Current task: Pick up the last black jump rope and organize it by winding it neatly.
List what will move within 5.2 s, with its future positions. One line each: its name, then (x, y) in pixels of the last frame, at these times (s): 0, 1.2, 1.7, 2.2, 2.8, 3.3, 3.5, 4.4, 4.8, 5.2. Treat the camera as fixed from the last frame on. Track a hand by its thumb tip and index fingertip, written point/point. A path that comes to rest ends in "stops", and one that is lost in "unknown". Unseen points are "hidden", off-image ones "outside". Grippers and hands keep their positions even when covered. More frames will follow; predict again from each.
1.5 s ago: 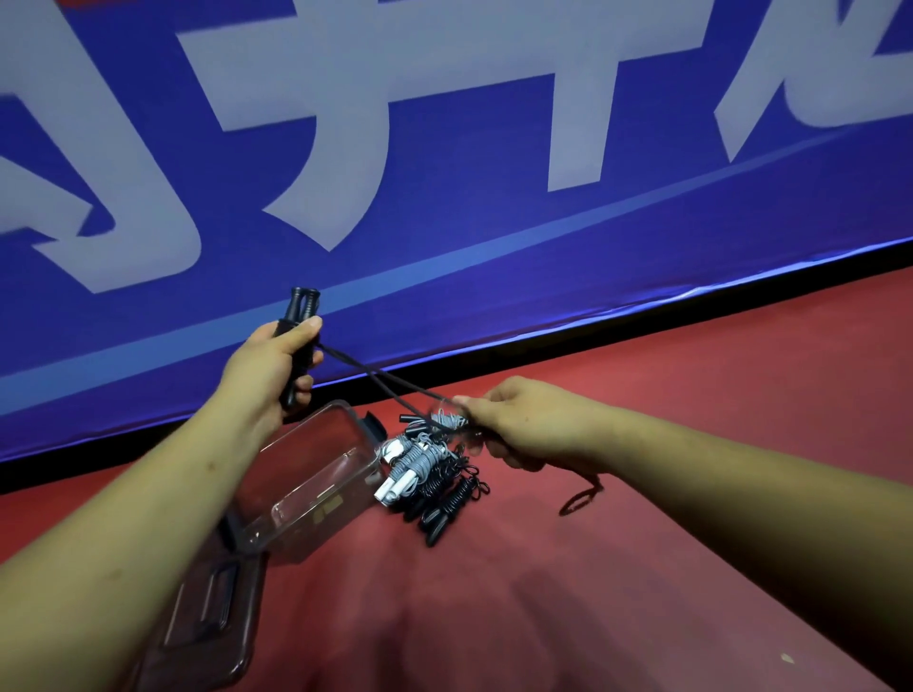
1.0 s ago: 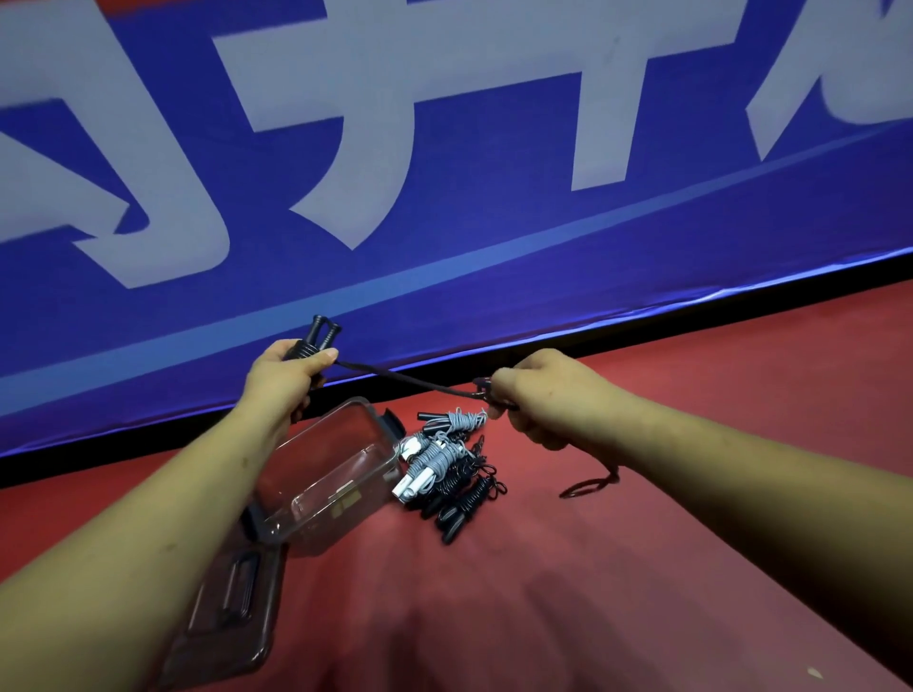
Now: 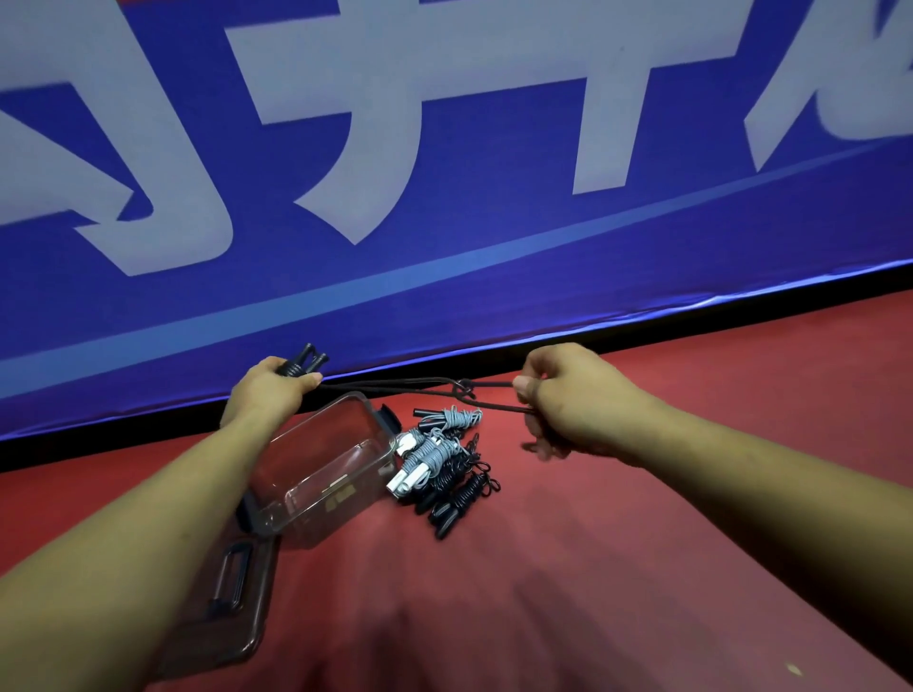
black jump rope: (297, 371) (409, 373) (490, 428) (397, 330) (379, 353) (457, 474) (486, 492) (438, 418) (474, 434) (470, 389)
left hand: (321, 370)/(298, 374) (430, 393)/(420, 367) (530, 456)/(507, 440) (432, 326)/(419, 323) (401, 361)/(376, 338) (478, 498)/(452, 468) (509, 516)/(485, 482) (462, 432)/(460, 399) (515, 456)/(489, 448) (505, 379)/(515, 359)
right hand: (517, 378)/(526, 398) (472, 410)/(481, 432) (525, 383)/(527, 400) (490, 408)/(510, 428) (487, 424)/(472, 445) (506, 381)/(506, 403) (529, 376)/(534, 397) (457, 430)/(485, 450) (494, 391)/(500, 410) (498, 377)/(513, 427)

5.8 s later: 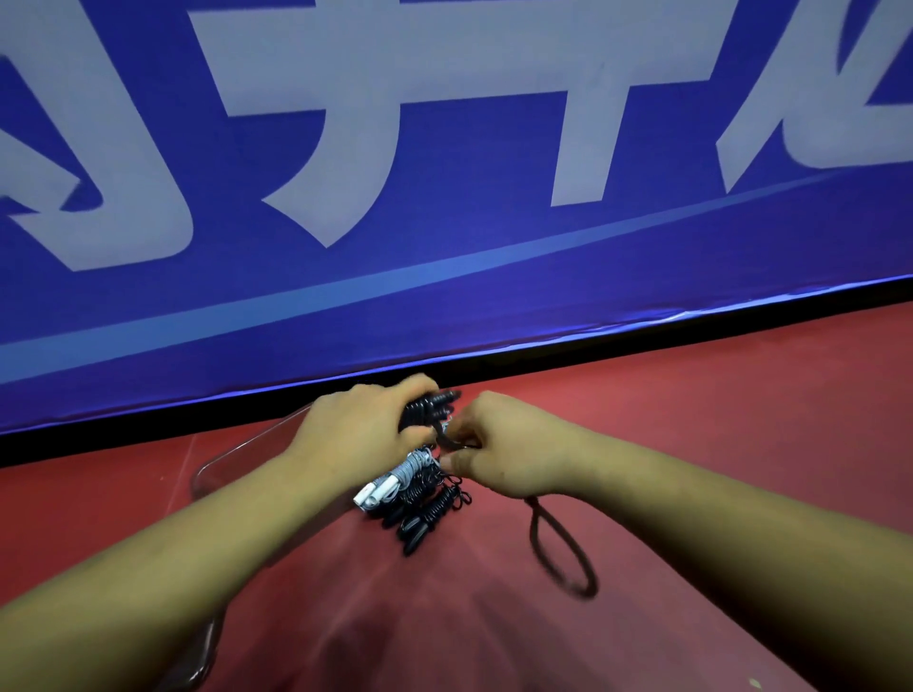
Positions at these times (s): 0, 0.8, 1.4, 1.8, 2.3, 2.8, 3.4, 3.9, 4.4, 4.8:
black jump rope: (421, 412) (431, 411) (409, 429) (451, 484) (451, 414) (452, 424) (447, 486) (469, 447) (461, 422) (456, 422)
left hand: (438, 423)/(440, 386) (485, 406)/(461, 424) (434, 459)/(439, 428) (474, 521)/(433, 492) (503, 415)/(494, 379) (469, 450)/(461, 442) (443, 521)/(445, 509) (478, 472)/(486, 458) (485, 356)/(495, 369) (471, 351)/(482, 374)
right hand: (443, 453)/(464, 468) (472, 431)/(459, 440) (452, 452)/(447, 454) (444, 439)/(462, 434) (486, 398)/(494, 425) (497, 452)/(506, 460) (457, 485)/(459, 470) (475, 401)/(489, 419) (492, 371)/(502, 371) (503, 348)/(492, 361)

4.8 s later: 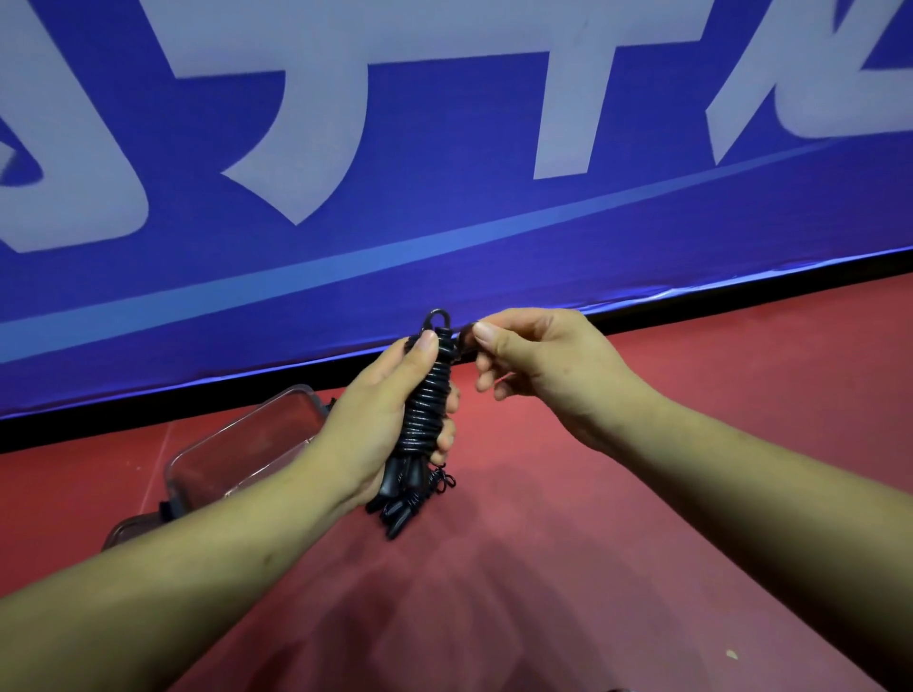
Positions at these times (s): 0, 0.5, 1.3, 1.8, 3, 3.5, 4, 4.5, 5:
black jump rope: (424, 410) (425, 406) (426, 429) (425, 437) (412, 422) (377, 420) (391, 413) (392, 430) (326, 428)
left hand: (438, 334)/(451, 359) (436, 323)/(486, 348) (457, 360)/(477, 353) (471, 365)/(470, 357) (450, 346)/(480, 373) (426, 349)/(466, 401) (428, 323)/(471, 376) (445, 352)/(438, 383) (366, 414)/(366, 392)
right hand: (474, 330)/(463, 344) (485, 294)/(470, 307) (485, 339)/(483, 337) (486, 346)/(462, 324) (485, 346)/(457, 339) (459, 360)/(463, 357) (455, 344)/(461, 335) (445, 344)/(435, 362) (419, 325)/(408, 343)

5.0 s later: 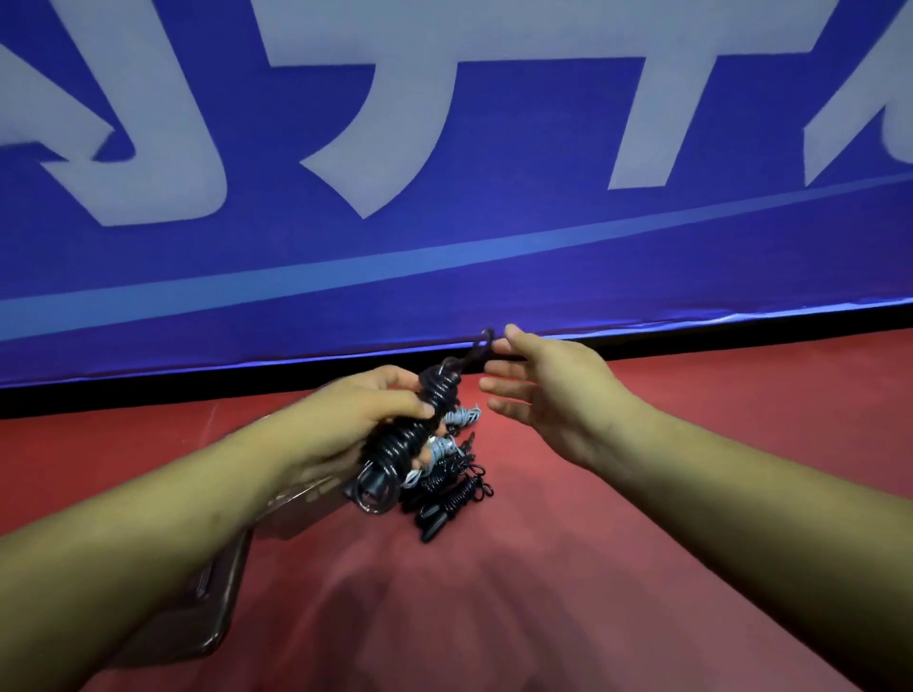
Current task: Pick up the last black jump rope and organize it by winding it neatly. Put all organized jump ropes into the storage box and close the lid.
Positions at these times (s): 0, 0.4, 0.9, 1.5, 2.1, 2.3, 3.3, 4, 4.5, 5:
black jump rope: (404, 432) (356, 467) (356, 461) (330, 449) (276, 456) (275, 470) (279, 480) (279, 480) hidden hidden
black jump rope: (452, 505) (452, 505) (441, 506) (458, 464) (300, 438) (301, 458) (303, 467) stops
gray jump rope with white handles: (437, 455) (437, 455) (437, 455) (437, 455) hidden hidden (425, 455) (442, 467) (386, 405) (274, 462)
black jump rope: (434, 484) (434, 484) (434, 484) (434, 484) (434, 484) (434, 484) (434, 484) (452, 476) (411, 411) (302, 457)
left hand: (442, 421)/(439, 397) (384, 455)/(376, 445) (376, 450)/(373, 444) (347, 433)/(345, 432) (280, 450)/(287, 445) (276, 472)/(275, 458) (408, 439)/(409, 433) (439, 478)/(430, 460) (386, 418)/(394, 405) (285, 466)/(279, 477)
right hand: (502, 333)/(487, 351) (457, 483)/(460, 489) (444, 493)/(436, 501) (458, 456)/(467, 457) (287, 429)/(299, 434) (291, 457)/(301, 454) (448, 455)/(454, 462) (444, 481)/(453, 486) (413, 397)/(412, 399) (289, 447)/(299, 448)

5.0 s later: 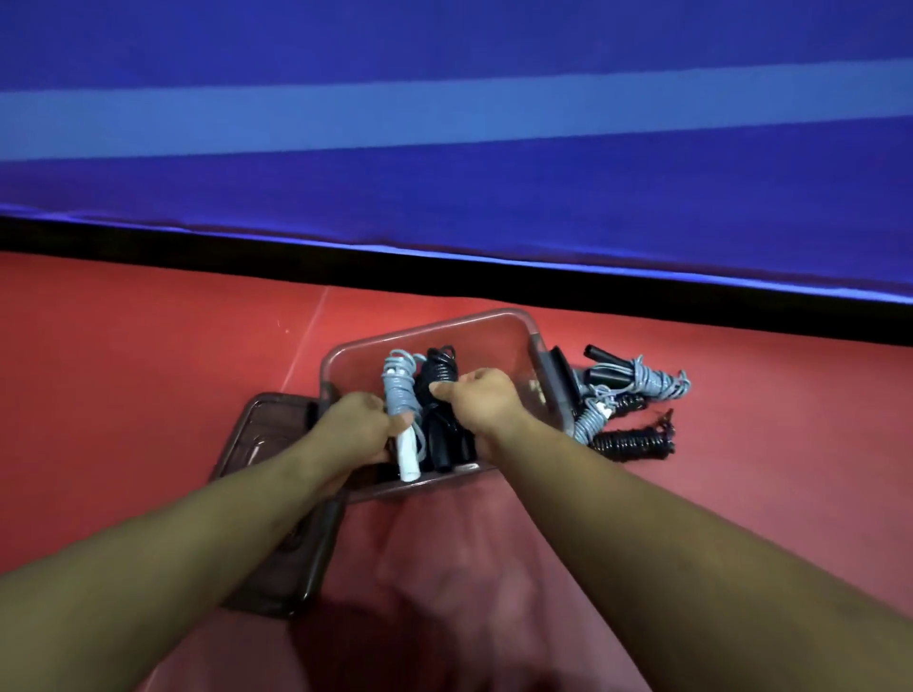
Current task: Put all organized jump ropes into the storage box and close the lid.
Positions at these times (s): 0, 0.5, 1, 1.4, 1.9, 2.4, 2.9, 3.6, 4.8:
black jump rope: (442, 407) (424, 412) (456, 394) stops
gray jump rope with white handles: (591, 419) (591, 419) (591, 419) (603, 433) (625, 386) (455, 408) (478, 420) (487, 416) (487, 416)
black jump rope: (631, 444) (631, 444) (631, 444) (610, 472) (664, 378) (486, 396) (508, 433) (519, 408) (519, 408)
pair of gray and black jump ropes: (611, 397) (611, 397) (611, 397) (611, 397) (611, 397) (611, 397) (611, 397) (592, 385) (673, 448)
gray jump rope with black handles: (639, 378) (639, 378) (639, 378) (639, 378) (639, 378) (639, 378) (639, 378) (635, 381) (742, 443)
left hand: (419, 416)/(408, 429) (396, 409)/(367, 397) (636, 458)/(630, 442) (596, 468)/(584, 442) (631, 391)/(643, 372) (475, 387)/(464, 406) (475, 401)/(474, 404) (612, 427)/(589, 385) (709, 459)/(687, 454)
right hand: (425, 387)/(440, 393) (428, 397)/(438, 410) (650, 401)/(644, 395) (636, 488)/(629, 451) (684, 371)/(684, 363) (464, 374)/(486, 379) (489, 382)/(500, 390) (642, 405)/(644, 379) (750, 431)/(733, 431)

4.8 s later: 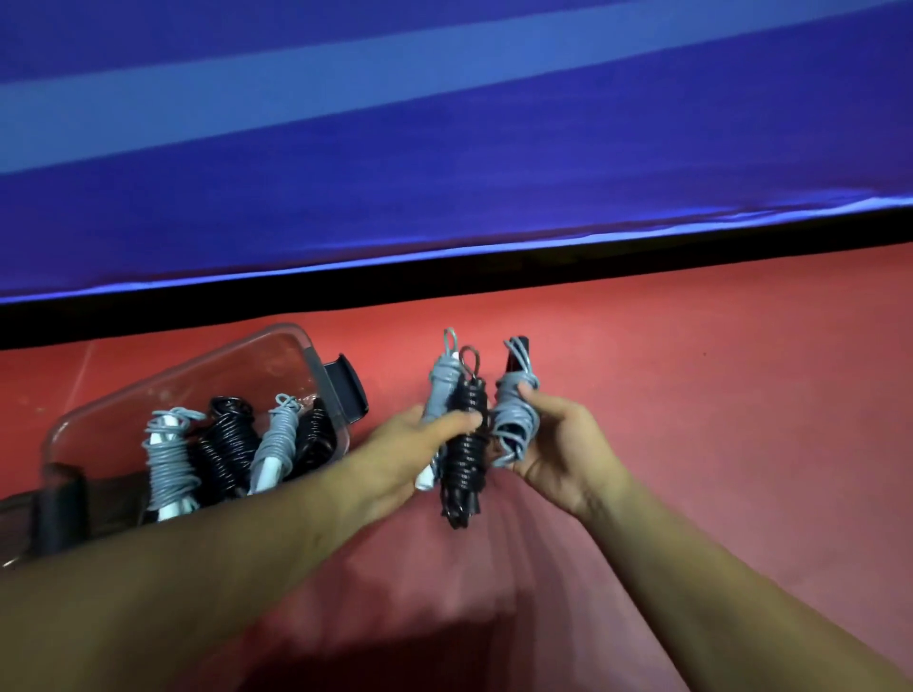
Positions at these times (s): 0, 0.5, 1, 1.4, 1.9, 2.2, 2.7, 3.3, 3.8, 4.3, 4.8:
pair of gray and black jump ropes: (454, 428) (159, 438) (207, 463) (197, 461) (197, 461) (197, 461) (197, 461) hidden hidden hidden hidden
gray jump rope with black handles: (515, 404) (259, 389) (268, 409) (306, 419) (306, 419) (306, 419) (306, 419) hidden hidden hidden hidden
translucent box lid with handle: (20, 531) (20, 531) (20, 531) (20, 531) outside outside outside (34, 458) (182, 456) stops
clear plastic storage box: (197, 445) (197, 445) (197, 445) (197, 445) (197, 445) (197, 445) (197, 445) (197, 445) (197, 445) (197, 445) (193, 472)
left hand: (481, 432)/(475, 428) (183, 379)/(217, 398) (160, 460)/(155, 458) outside outside outside outside outside (36, 528)/(33, 583) (47, 523)/(36, 548) (63, 523)/(52, 577)
right hand: (514, 392)/(494, 399) (218, 385)/(212, 388) (233, 417)/(280, 400) (22, 524)/(68, 507) outside/(55, 658) outside/(95, 662) outside (195, 319)/(196, 316) (290, 356)/(288, 334) (294, 357)/(299, 328) (287, 371)/(325, 387)

